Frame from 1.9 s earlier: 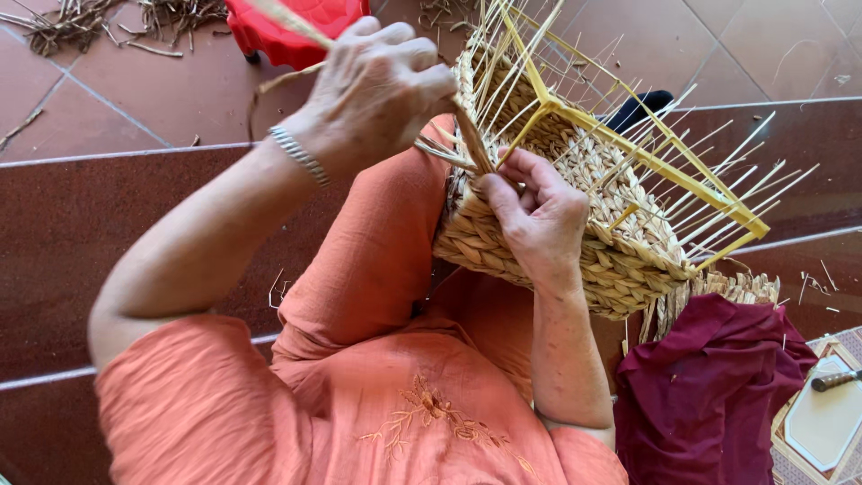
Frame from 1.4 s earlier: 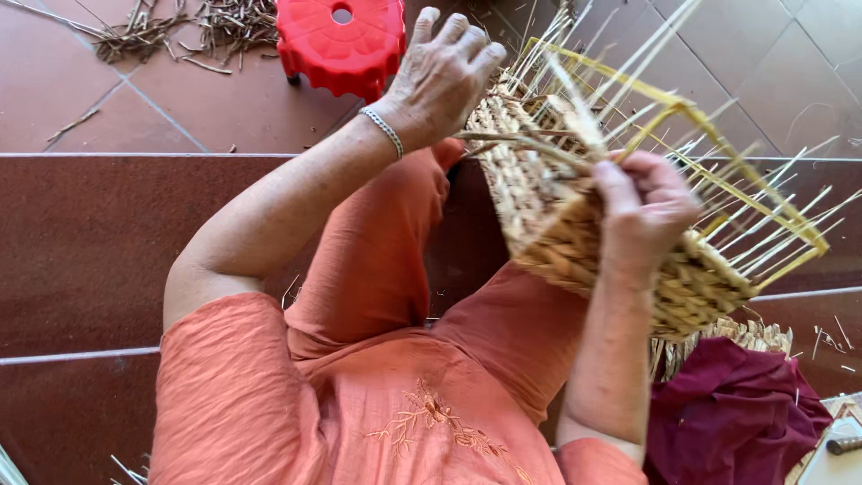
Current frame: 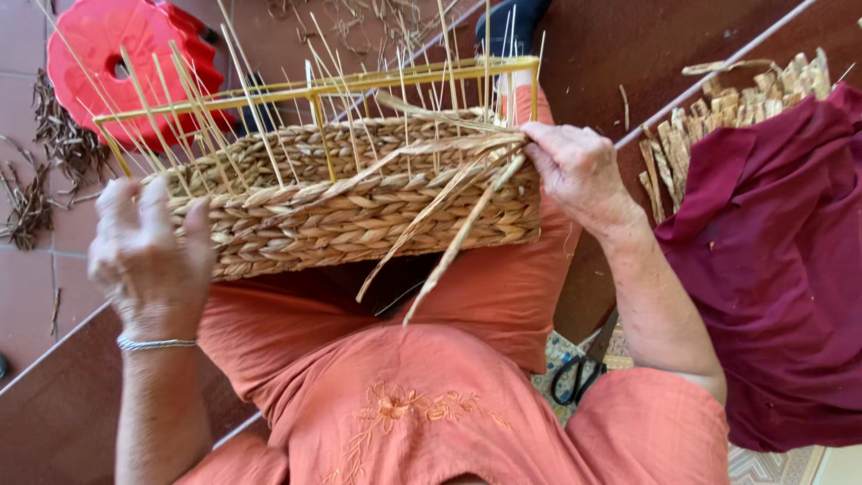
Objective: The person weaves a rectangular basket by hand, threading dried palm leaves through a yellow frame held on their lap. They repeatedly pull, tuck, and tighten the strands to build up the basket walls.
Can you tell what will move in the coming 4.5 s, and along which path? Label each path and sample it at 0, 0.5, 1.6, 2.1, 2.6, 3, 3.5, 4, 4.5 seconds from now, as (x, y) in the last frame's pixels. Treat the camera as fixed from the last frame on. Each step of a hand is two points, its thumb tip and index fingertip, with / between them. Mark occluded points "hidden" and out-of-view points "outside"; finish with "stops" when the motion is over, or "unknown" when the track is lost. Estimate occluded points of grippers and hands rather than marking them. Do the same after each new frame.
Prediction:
left hand: (207, 209)/(171, 188) (457, 214)/(453, 191) (481, 153)/(505, 132) (489, 126)/(480, 122) (470, 149)/(483, 157) (473, 197)/(474, 136) (470, 226)/(507, 200) (473, 203)/(480, 189) (481, 141)/(479, 119)
right hand: (523, 147)/(521, 129) (519, 166)/(515, 150) (523, 153)/(524, 139) (525, 149)/(519, 142) (524, 152)/(517, 140) (517, 169)/(513, 157) (507, 145)/(522, 111) (528, 184)/(502, 158) (505, 162)/(509, 149)

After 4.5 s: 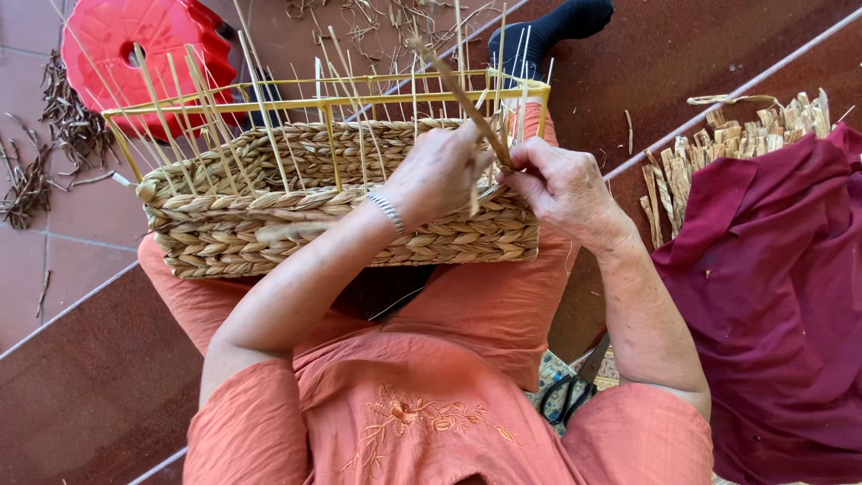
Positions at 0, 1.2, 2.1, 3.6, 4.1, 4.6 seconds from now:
dried palm leaf strand: hidden hidden (613, 202) (415, 214) (348, 197) (347, 198)
left hand: (484, 156)/(484, 135) (431, 199)/(433, 194) (505, 206)/(507, 183) unknown
right hand: (506, 179)/(510, 166) (587, 162)/(589, 157) (612, 211)/(613, 214) (495, 178)/(500, 162) (500, 196)/(506, 191) (496, 163)/(511, 141)

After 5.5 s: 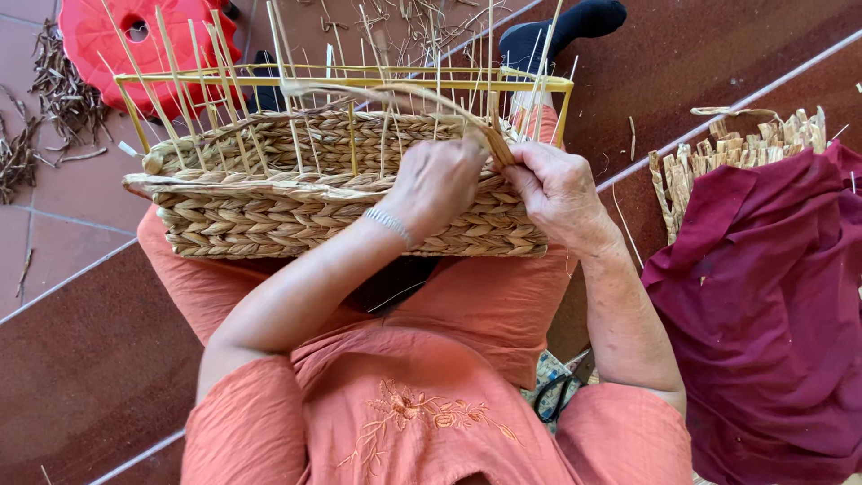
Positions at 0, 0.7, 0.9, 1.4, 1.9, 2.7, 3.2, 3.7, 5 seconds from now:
left hand: (466, 167)/(468, 159) (450, 208)/(467, 168) (433, 165)/(445, 142) (414, 215)/(424, 189) (422, 220)/(426, 205) (418, 194)/(421, 175) (459, 158)/(447, 153) (457, 213)/(462, 199) (376, 142)/(370, 129)
right hand: (506, 168)/(503, 155) (492, 162)/(488, 159) (487, 171)/(489, 167) (483, 150)/(494, 126) (487, 190)/(472, 162) (472, 172)/(464, 156) (484, 168)/(479, 153) (465, 160)/(458, 146) (443, 168)/(443, 157)

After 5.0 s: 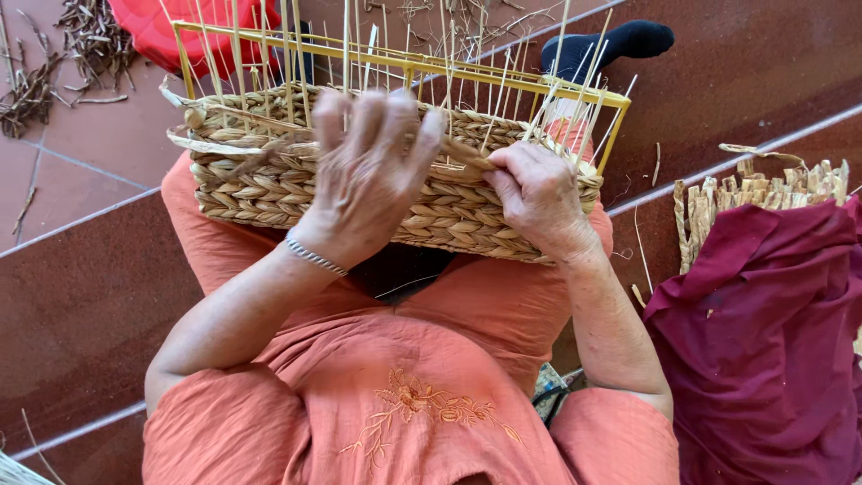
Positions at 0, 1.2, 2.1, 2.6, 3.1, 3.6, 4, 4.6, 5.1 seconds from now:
left hand: (433, 140)/(432, 126) (436, 171)/(432, 153) (425, 201)/(428, 181) (449, 171)/(451, 146) (445, 114)/(446, 124) (430, 184)/(436, 132) (389, 176)/(391, 166) (415, 168)/(419, 155) (450, 139)/(447, 106)
right hand: (488, 173)/(490, 163) (483, 170)/(488, 168) (485, 171)/(477, 153) (488, 166)/(486, 151) (485, 158)/(484, 147) (466, 160)/(465, 156) (463, 140)/(474, 139) (451, 179)/(444, 154) (463, 158)/(458, 145)

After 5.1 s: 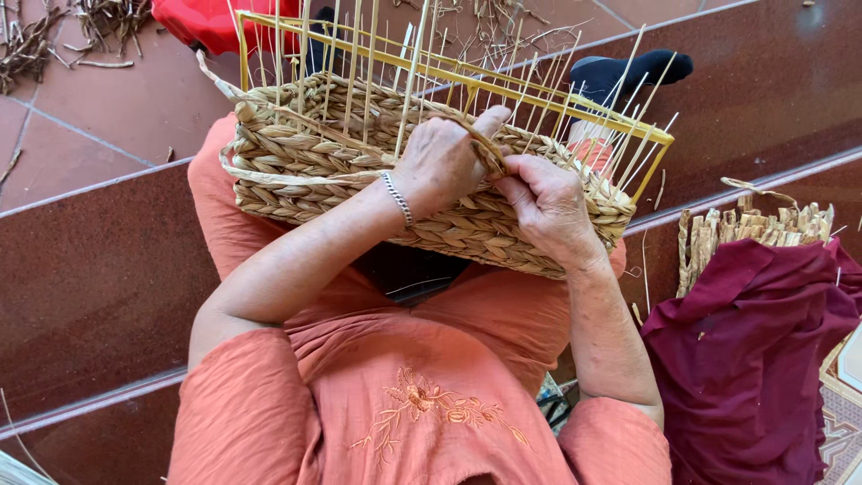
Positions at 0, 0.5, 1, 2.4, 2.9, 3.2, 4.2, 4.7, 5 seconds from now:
woven basket with yellow frame: (434, 155) (434, 154) (431, 156) (436, 153) (434, 152) (433, 154) (440, 168) (443, 165) (462, 153)
left hand: (484, 155)/(483, 122) (458, 210)/(473, 198) (423, 186)/(421, 183) (444, 140)/(455, 140) (454, 129)/(452, 112) (391, 141)/(393, 138) (331, 131)/(340, 139) (209, 107)/(232, 87) (205, 147)/(255, 118)
right hand: (500, 178)/(497, 165) (479, 170)/(483, 160) (478, 158)/(487, 165) (475, 142)/(478, 131) (461, 162)/(468, 150) (559, 188)/(561, 184) (617, 219)/(628, 202) (619, 199)/(628, 184) (645, 189)/(648, 179)

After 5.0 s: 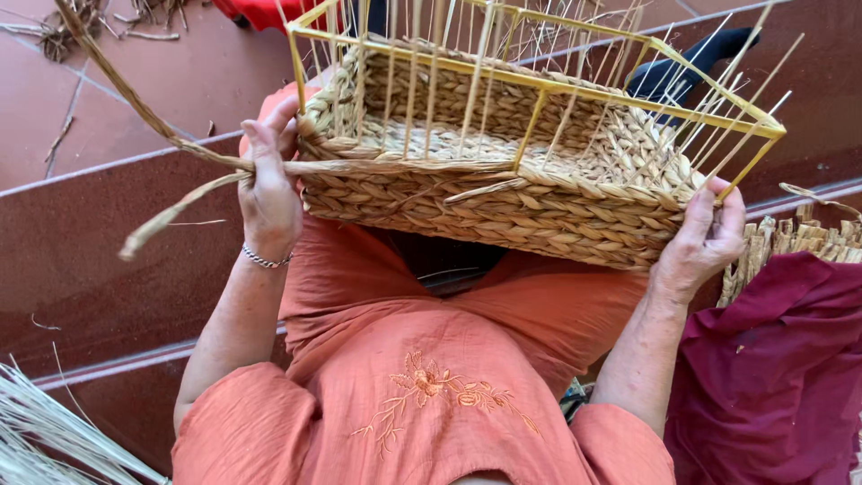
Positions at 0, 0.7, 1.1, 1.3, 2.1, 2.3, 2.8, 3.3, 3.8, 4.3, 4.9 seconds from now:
woven basket with yellow frame: (505, 141) (509, 135) (510, 128) (508, 132) (516, 140) (515, 142) (518, 142) (518, 162) (482, 157) (487, 156) (531, 142)
dried palm leaf strand: hidden hidden hidden hidden hidden hidden hidden hidden (732, 270) (713, 260) (489, 253)
left hand: (245, 124)/(294, 95) (408, 212)/(386, 181) (384, 136)/(394, 135) (450, 199)/(465, 188) (486, 211)/(492, 190) (461, 168)/(483, 134) (458, 161)/(458, 147) (442, 170)/(427, 166) (407, 175)/(394, 179) (418, 170)/(406, 170) (414, 181)/(425, 178)
right hand: (702, 190)/(706, 179) (513, 183)/(510, 149) (503, 167)/(502, 146) (514, 153)/(517, 145) (498, 157)/(498, 144) (497, 163)/(491, 148) (497, 159)/(501, 157) (522, 191)/(535, 178) (733, 269)/(744, 267) (718, 261)/(716, 266) (494, 238)/(499, 230)

